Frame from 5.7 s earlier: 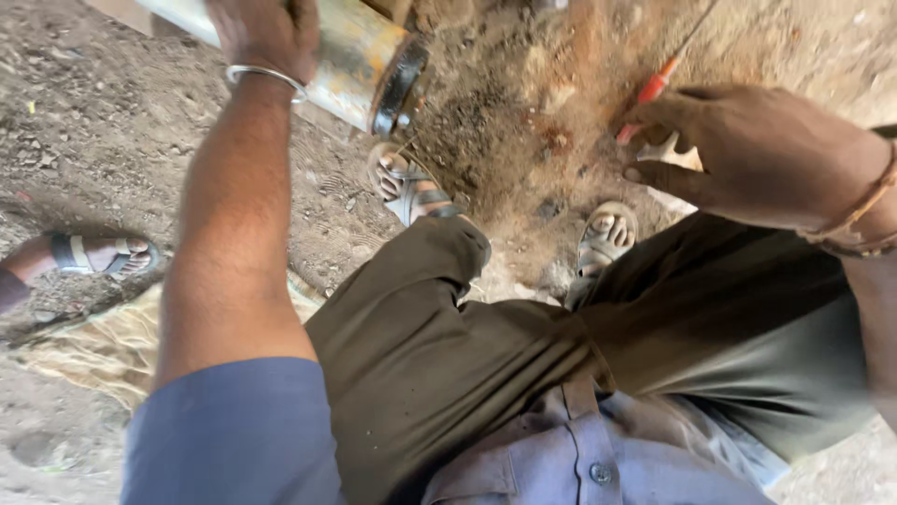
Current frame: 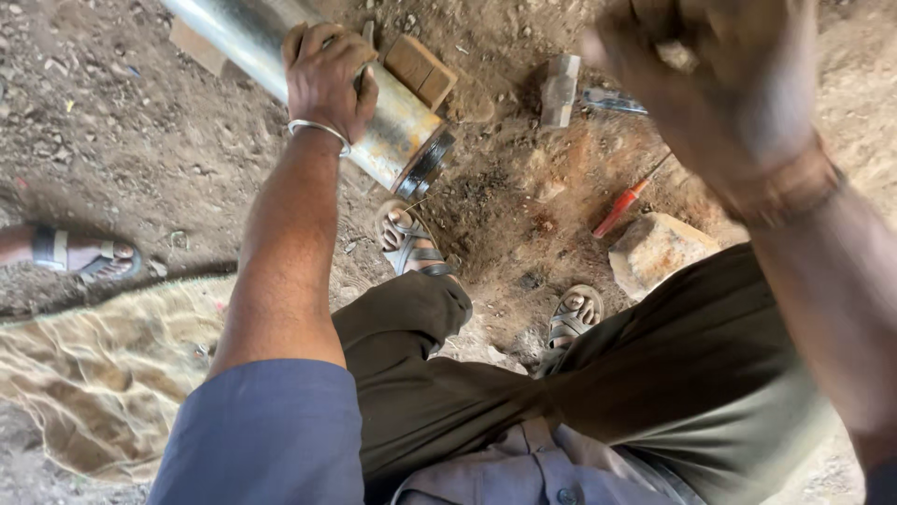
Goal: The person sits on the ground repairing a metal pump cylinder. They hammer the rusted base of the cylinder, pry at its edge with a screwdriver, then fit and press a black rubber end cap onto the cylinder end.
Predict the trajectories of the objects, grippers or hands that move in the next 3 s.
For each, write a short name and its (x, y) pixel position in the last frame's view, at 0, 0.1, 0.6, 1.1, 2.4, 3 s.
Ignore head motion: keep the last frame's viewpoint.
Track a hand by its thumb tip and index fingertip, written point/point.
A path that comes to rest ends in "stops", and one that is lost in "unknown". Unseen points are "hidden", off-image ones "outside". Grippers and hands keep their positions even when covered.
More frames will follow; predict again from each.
left hand: (362, 70)/(369, 61) (362, 69)/(369, 61) (364, 77)/(372, 64) (374, 81)/(373, 68) (484, 230)/(467, 186) (578, 359)/(583, 319)

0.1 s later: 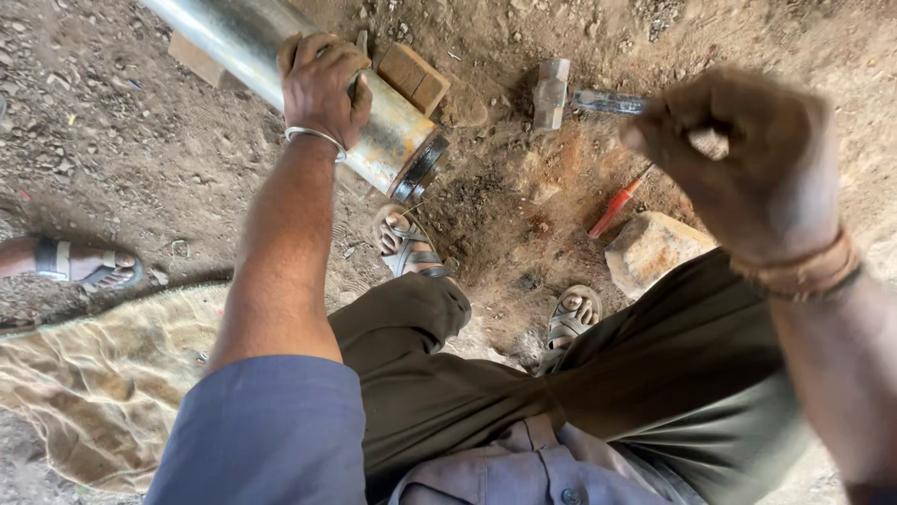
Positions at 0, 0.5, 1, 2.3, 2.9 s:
left hand: (356, 76)/(362, 69) (358, 84)/(365, 72) (368, 88)/(367, 76) (478, 230)/(461, 188) (572, 355)/(576, 315)
right hand: (618, 117)/(641, 123) (589, 325)/(588, 312) (627, 294)/(642, 281) (661, 160)/(626, 125) (607, 148)/(608, 114)

